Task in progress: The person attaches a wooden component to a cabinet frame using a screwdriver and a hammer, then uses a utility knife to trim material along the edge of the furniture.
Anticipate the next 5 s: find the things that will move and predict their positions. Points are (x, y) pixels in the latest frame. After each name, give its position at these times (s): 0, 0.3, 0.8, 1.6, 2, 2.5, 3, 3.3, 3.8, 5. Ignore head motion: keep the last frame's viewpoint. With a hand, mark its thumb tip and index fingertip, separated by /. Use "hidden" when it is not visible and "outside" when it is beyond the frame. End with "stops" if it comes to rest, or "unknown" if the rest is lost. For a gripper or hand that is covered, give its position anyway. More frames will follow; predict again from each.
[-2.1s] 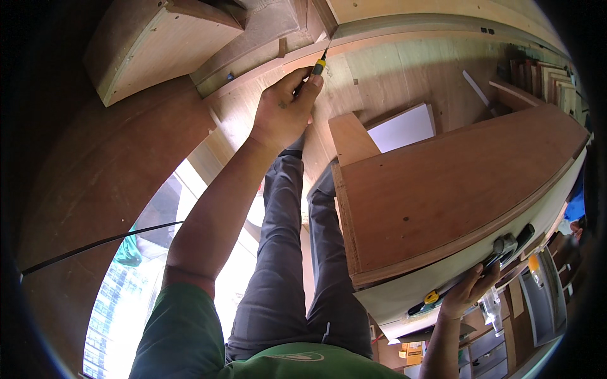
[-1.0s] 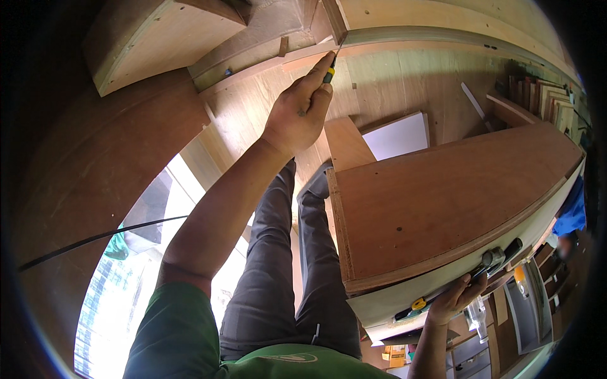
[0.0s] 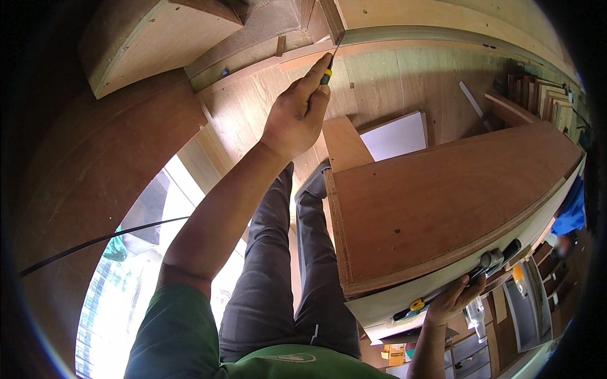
yellow and black utility knife: (326, 77) (327, 77) (324, 75) (325, 74) (322, 74) (322, 73) (316, 70) (313, 70) (316, 70) (328, 71)
claw hammer with blue grip: (473, 276) (473, 276) (473, 276) (473, 276) (473, 276) (473, 276) (473, 276) (473, 276) (473, 276) (420, 68)
left hand: (323, 89)/(324, 59) (322, 88)/(325, 58) (323, 90)/(322, 65) (322, 87)/(319, 68) (322, 86)/(318, 68) (322, 84)/(316, 67) (315, 82)/(314, 68) (315, 81)/(316, 73) (317, 80)/(319, 80) (326, 82)/(322, 64)
right hand: (468, 278)/(481, 269) (468, 279)/(482, 270) (469, 279)/(482, 270) (471, 278)/(482, 267) (469, 277)/(483, 268) (457, 284)/(473, 271) (451, 286)/(460, 281) (450, 286)/(460, 280) (453, 286)/(461, 282) (409, 83)/(421, 101)

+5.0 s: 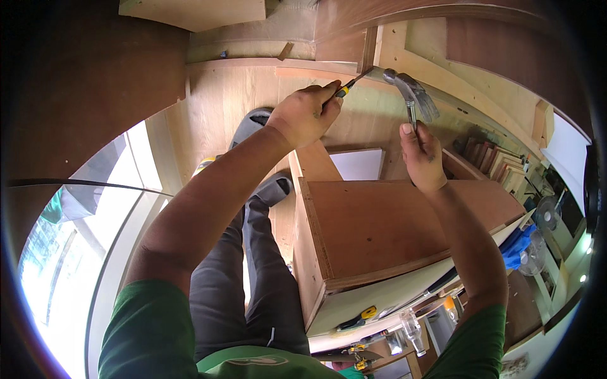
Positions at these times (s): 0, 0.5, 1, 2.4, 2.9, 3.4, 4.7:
claw hammer with blue grip: (413, 116) (405, 111) (415, 110) (405, 111) (401, 119) (398, 111) (410, 108)
right hand: (403, 125)/(405, 141) (393, 120)/(401, 135) (401, 121)/(404, 135) (394, 119)/(403, 139) (388, 122)/(399, 142) (389, 116)/(398, 134) (395, 115)/(401, 132)

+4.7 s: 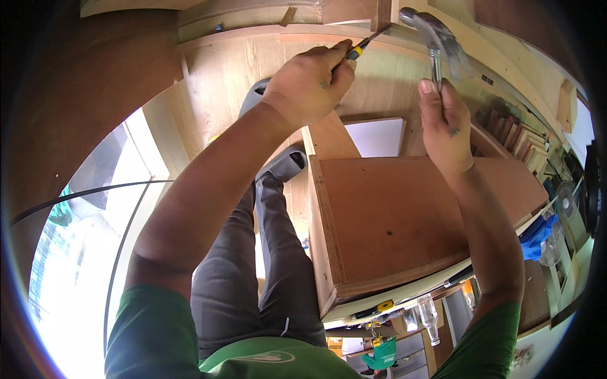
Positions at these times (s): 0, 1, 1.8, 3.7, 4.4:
claw hammer with blue grip: (436, 74) (437, 69) (417, 72) (440, 71) (429, 82)

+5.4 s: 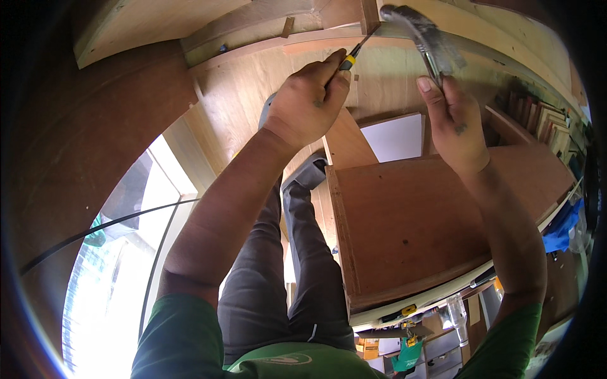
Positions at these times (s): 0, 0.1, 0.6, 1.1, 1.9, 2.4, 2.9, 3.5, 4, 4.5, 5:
claw hammer with blue grip: (433, 72) (440, 69) (447, 70) (431, 73) (437, 86) (451, 75) (440, 77) (448, 66) (443, 63) (444, 66) (443, 61)
right hand: (419, 82)/(437, 101) (424, 81)/(443, 102) (430, 74)/(442, 100) (416, 80)/(437, 106) (419, 92)/(431, 106) (428, 83)/(446, 107) (424, 80)/(428, 93) (429, 77)/(444, 102) (425, 76)/(435, 95) (430, 80)/(443, 102) (426, 76)/(438, 97)

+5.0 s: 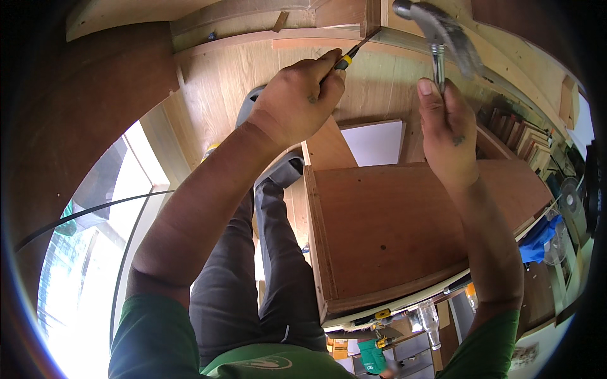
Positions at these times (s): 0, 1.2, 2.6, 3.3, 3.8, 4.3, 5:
claw hammer with blue grip: (438, 73) (425, 79) (432, 81) (421, 86) (447, 83) (420, 80) (443, 74)
left hand: (341, 73)/(337, 53) (339, 74)/(337, 56) (336, 73)/(336, 54) (343, 72)/(339, 58) (339, 73)/(337, 69) (340, 71)/(337, 54) (336, 73)/(334, 56)
right hand: (420, 85)/(428, 107) (412, 92)/(422, 108) (415, 89)/(423, 107) (418, 87)/(423, 105) (421, 90)/(427, 110) (411, 90)/(418, 110) (433, 86)/(441, 114)

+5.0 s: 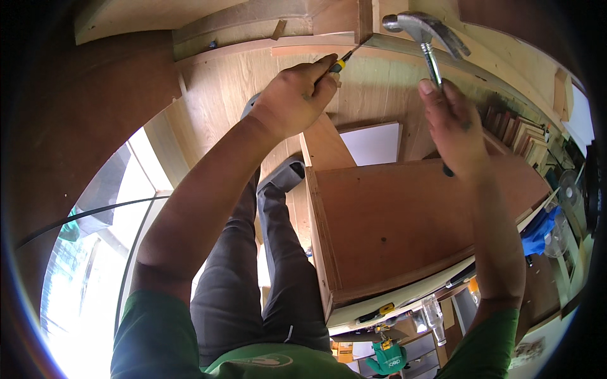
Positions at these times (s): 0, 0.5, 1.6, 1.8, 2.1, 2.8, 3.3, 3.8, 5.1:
yellow and black utility knife: (337, 67) (335, 69) (321, 301) (350, 319) (390, 243) (424, 201) (427, 198) (421, 188) (333, 100)
claw hammer with blue grip: (433, 74) (538, 210) (434, 284) stops
left hand: (333, 78)/(330, 62) (332, 84)/(328, 74) (332, 309)/(326, 280) (358, 330)/(352, 307) (345, 144)/(343, 122) (352, 50)/(351, 31) (360, 52)/(356, 28) (356, 46)/(357, 26) (343, 1)/(348, 30)
right hand: (423, 85)/(432, 112) (533, 214)/(515, 231) (427, 311)/(437, 303) (322, 342)/(378, 313) (354, 269)/(359, 235) (411, 209)/(401, 189) (411, 207)/(402, 189) (409, 195)/(395, 177) (344, 72)/(331, 83)

